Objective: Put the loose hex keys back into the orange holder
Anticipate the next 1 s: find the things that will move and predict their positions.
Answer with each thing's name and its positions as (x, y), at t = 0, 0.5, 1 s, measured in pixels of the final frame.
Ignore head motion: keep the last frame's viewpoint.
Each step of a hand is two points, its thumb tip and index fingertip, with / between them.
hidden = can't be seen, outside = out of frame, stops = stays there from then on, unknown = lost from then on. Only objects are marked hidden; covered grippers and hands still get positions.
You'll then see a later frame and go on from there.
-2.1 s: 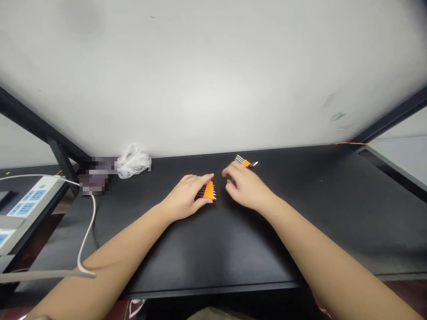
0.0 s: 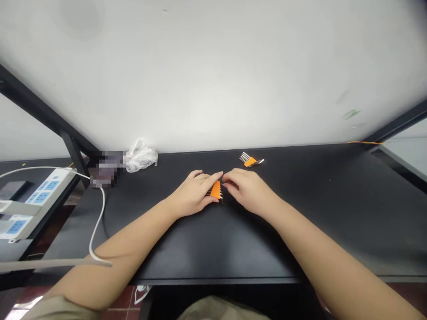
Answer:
left hand: (218, 200)/(224, 174) (214, 199)/(214, 171) (134, 153)/(111, 148)
right hand: (229, 183)/(225, 187) (219, 190)/(219, 185) (216, 198)/(213, 186)

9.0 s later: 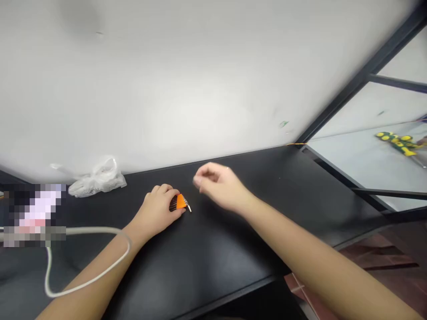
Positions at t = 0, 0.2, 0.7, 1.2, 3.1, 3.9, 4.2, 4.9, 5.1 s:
largest silver hex key: (184, 207) (181, 212) (193, 204) hidden (202, 202) (198, 205) (196, 208) stops

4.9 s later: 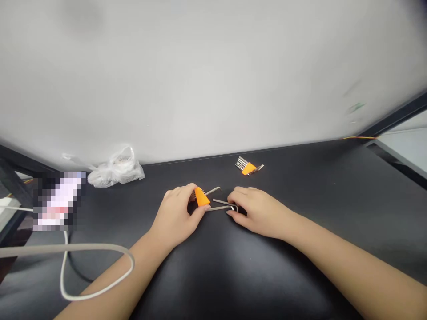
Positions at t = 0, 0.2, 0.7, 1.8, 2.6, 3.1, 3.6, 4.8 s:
orange hex key holder: (202, 197) (204, 200) (201, 199) (217, 216) (204, 201) (204, 201) (205, 201) (208, 202)
medium silver hex key: (211, 191) (214, 194) (226, 195) hidden (227, 205) (227, 205) (227, 205) hidden
left hand: (206, 205)/(201, 195) (209, 209)/(203, 198) (204, 208)/(201, 196) (222, 227)/(219, 213) (206, 209)/(205, 194) (207, 208)/(206, 193) (207, 209)/(206, 193) (212, 211)/(206, 198)
right hand: (232, 211)/(233, 209) (233, 211)/(234, 211) (236, 194)/(231, 196) (226, 218)/(224, 213) (241, 193)/(245, 195) (249, 199)/(252, 202) (238, 209)/(232, 201) (234, 213)/(235, 213)

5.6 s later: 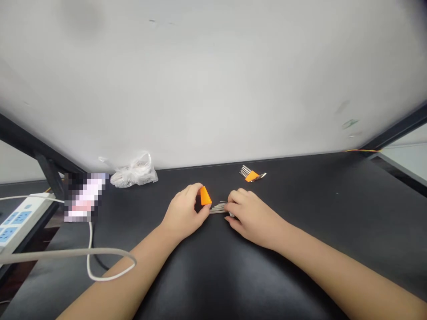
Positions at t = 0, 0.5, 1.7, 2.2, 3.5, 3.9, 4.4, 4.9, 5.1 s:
orange hex key holder: (205, 197) (206, 202) (216, 213) (212, 206) (215, 209) stops
largest silver hex key: (219, 212) (225, 203) (219, 219) (212, 212) (214, 216) stops
long silver hex key: (227, 209) (227, 209) hidden (231, 220) (213, 213) hidden hidden hidden hidden
left hand: (206, 205)/(204, 189) (207, 210)/(202, 201) (217, 224)/(218, 208) (212, 216)/(213, 201) (218, 219)/(216, 206) (215, 219)/(216, 202) (217, 220)/(215, 204) (219, 221)/(215, 207) (220, 222)/(216, 207)
right hand: (231, 216)/(230, 218) (241, 206)/(237, 210) (234, 213)/(229, 211) (246, 219)/(245, 224) (237, 207)/(234, 208) (242, 214)/(242, 217) (244, 207)/(239, 212) (244, 210)/(233, 212) (245, 211)/(234, 214)

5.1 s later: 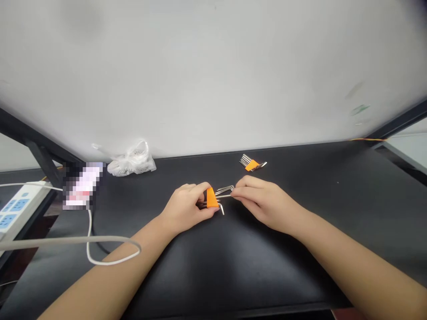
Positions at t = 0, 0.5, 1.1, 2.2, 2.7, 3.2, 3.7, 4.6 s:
orange hex key holder: (211, 197) (214, 200) (213, 198) (216, 203) (211, 196) (214, 201) (214, 201) (213, 206)
largest silver hex key: (211, 205) (213, 207) (212, 207) (216, 210) (211, 205) (214, 208) (213, 209) (212, 215)
medium silver hex key: (224, 196) (212, 202) hidden hidden hidden hidden hidden hidden
short silver hex key: (224, 190) (227, 194) (230, 198) (217, 201) hidden hidden hidden hidden
smallest silver hex key: hidden hidden (224, 188) (224, 188) (224, 188) (224, 188) (224, 188) (223, 203)
left hand: (216, 209)/(213, 195) (218, 211)/(213, 198) (217, 210)/(213, 196) (219, 212)/(214, 202) (217, 206)/(211, 194) (218, 212)/(213, 201) (218, 212)/(212, 201) (216, 217)/(211, 207)
right hand: (242, 198)/(231, 201) (235, 196)/(225, 194) (244, 202)/(244, 204) (230, 206)/(221, 207) (235, 193)/(234, 197) (236, 201)/(233, 205) (237, 199)/(231, 203) (237, 204)/(232, 209)

